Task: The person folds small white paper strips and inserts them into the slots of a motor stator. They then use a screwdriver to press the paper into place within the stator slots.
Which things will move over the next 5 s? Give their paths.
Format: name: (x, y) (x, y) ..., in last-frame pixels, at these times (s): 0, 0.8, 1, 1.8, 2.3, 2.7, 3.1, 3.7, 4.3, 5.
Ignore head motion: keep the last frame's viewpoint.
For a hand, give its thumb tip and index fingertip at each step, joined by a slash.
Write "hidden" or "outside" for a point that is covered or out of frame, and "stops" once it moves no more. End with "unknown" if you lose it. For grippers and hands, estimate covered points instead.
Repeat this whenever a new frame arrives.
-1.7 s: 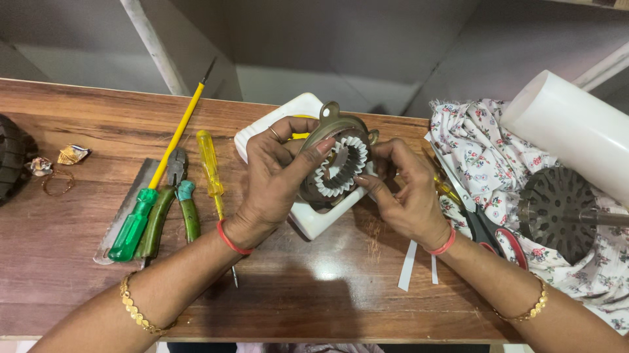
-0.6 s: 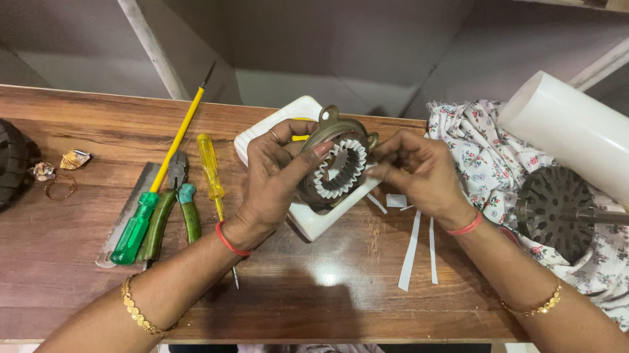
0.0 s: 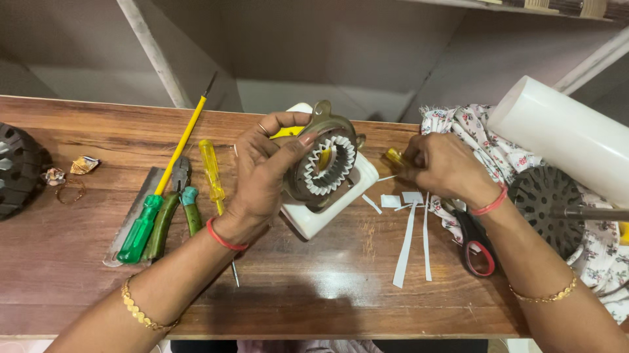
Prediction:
metal motor stator with white paper inserts: (323, 161) (322, 164) (322, 163) (334, 111) (316, 111) (310, 112) (304, 110) (314, 110) (303, 107) (307, 110)
translucent yellow screwdriver: (397, 160) (459, 220) (453, 219) (387, 181) (355, 162) (340, 157) (355, 168) (356, 179) (400, 204) (397, 200)
left hand: (309, 137)/(311, 119) (310, 147)/(310, 114) (311, 146)/(313, 115) (345, 106)/(347, 69) (335, 98)/(336, 91) (319, 110)/(326, 92) (312, 102)/(320, 87) (325, 93)/(334, 85) (304, 89)/(311, 83) (312, 98)/(319, 86)
right hand: (401, 172)/(411, 159) (493, 237)/(531, 237) (487, 236)/(526, 225) (423, 239)/(406, 191) (403, 221)/(375, 170) (378, 204)/(360, 175) (365, 185)/(352, 166) (370, 220)/(349, 165) (413, 229)/(398, 195) (410, 226)/(394, 184)

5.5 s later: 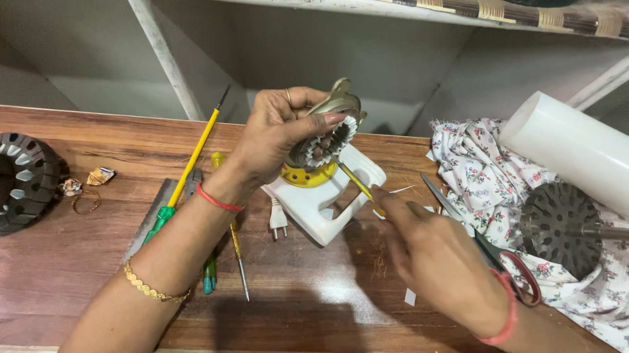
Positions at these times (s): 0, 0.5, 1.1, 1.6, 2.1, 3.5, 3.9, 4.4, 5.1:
metal motor stator with white paper inserts: (327, 130) (328, 130) (330, 135) (330, 138) (329, 132) (312, 137) (308, 138) (308, 136) (308, 131)
translucent yellow screwdriver: (364, 190) (352, 176) (345, 187) (388, 224) (372, 190) (356, 209) (354, 206) (362, 208) (423, 203)
left hand: (335, 118)/(341, 106) (338, 122)/(347, 104) (349, 121)/(349, 118) (335, 123)/(338, 119) (331, 130)/(344, 94) (337, 111)/(327, 130) (340, 121)/(326, 141) (335, 114)/(321, 130) (319, 100)/(319, 102)
right hand: (387, 230)/(384, 206) (395, 236)/(366, 185) (391, 247)/(364, 196) (399, 252)/(392, 219) (403, 241)/(388, 197) (371, 239)/(358, 207) (358, 225)/(348, 196) (366, 227)/(352, 203) (448, 231)/(426, 202)

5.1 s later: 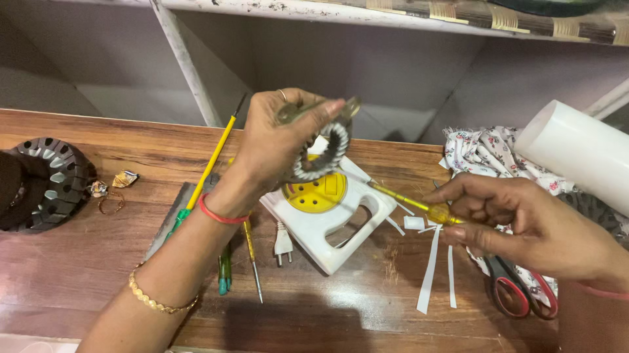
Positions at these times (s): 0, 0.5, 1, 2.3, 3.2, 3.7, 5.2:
metal motor stator with white paper inserts: (322, 140) (321, 144) (321, 147) (323, 148) (320, 147) (321, 148) (336, 164)
translucent yellow screwdriver: (434, 211) (443, 205) (427, 213) (387, 210) (417, 227) (391, 227) (413, 229)
left hand: (333, 110)/(333, 112) (315, 124)/(323, 126) (323, 127)/(326, 128) (325, 131)/(330, 131) (319, 127)/(324, 129) (323, 129)/(326, 133) (339, 143)/(344, 139)
right hand: (459, 240)/(437, 210) (462, 228)/(448, 207) (448, 237)/(431, 206) (392, 227)/(382, 194) (428, 249)/(416, 221) (400, 252)/(387, 223) (414, 247)/(414, 225)

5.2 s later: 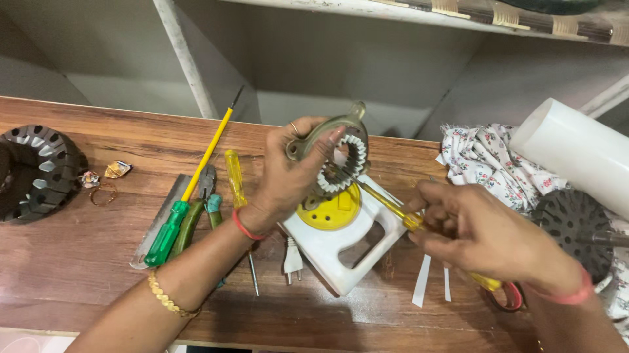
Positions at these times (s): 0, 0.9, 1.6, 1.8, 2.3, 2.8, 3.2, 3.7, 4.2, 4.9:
translucent yellow screwdriver: (413, 222) (432, 237) (424, 235) (402, 227) (381, 211) (408, 235) (440, 223) (420, 236) (381, 227) (361, 205)
left hand: (340, 133)/(345, 129) (329, 121)/(339, 123) (330, 121)/(338, 125) (331, 122)/(339, 125) (338, 125)/(345, 129) (329, 122)/(339, 130) (330, 119)/(340, 125) (327, 119)/(336, 128) (330, 120)/(339, 129) (330, 123)/(339, 128)
right hand: (414, 239)/(413, 217) (442, 258)/(438, 232) (429, 255)/(426, 228) (400, 246)/(407, 226) (386, 227)/(387, 215) (406, 250)/(411, 231) (442, 236)/(437, 224) (418, 252)/(418, 232) (397, 251)/(375, 208) (390, 236)/(370, 205)

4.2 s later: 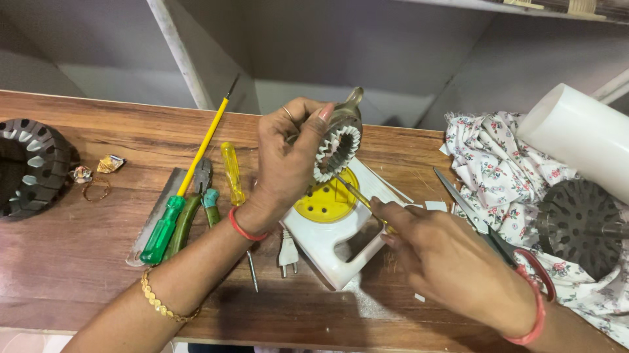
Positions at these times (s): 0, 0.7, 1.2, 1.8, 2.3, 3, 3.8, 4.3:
translucent yellow screwdriver: (383, 223) (362, 200) (368, 201) (376, 204) (374, 200) (401, 194) (441, 213) (441, 212)
left hand: (329, 110)/(338, 120) (329, 114)/(338, 119) (334, 116)/(341, 123) (339, 113)/(348, 120) (373, 128)/(355, 123) (351, 118)/(360, 104) (350, 109)/(360, 101) (347, 109)/(357, 103)
right hand: (400, 247)/(376, 203) (393, 232)/(371, 200) (378, 213)/(364, 205) (389, 220)/(374, 202) (385, 220)/(372, 197) (410, 212)/(407, 190) (442, 230)/(440, 215) (440, 228)/(438, 209)

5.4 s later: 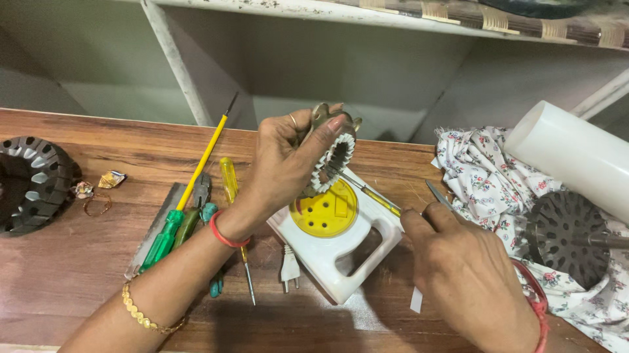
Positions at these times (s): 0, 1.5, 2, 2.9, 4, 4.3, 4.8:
metal motor stator with white paper inserts: (330, 150) (344, 154) (333, 154) (331, 154) (340, 156) (336, 155) (331, 159)
translucent yellow screwdriver: (390, 207) (376, 199) (381, 202) (390, 212) (375, 203) (373, 205) (384, 217)
left hand: (338, 122)/(350, 116) (353, 141)/(360, 126) (334, 131)/(344, 121) (333, 131)/(342, 123) (346, 136)/(354, 127) (340, 136)/(349, 129) (331, 142)/(340, 131)
right hand: (421, 251)/(414, 226) (403, 233)/(394, 216) (411, 244)/(403, 214) (434, 263)/(424, 218) (383, 212)/(368, 215) (395, 228)/(374, 219) (403, 246)/(397, 217)

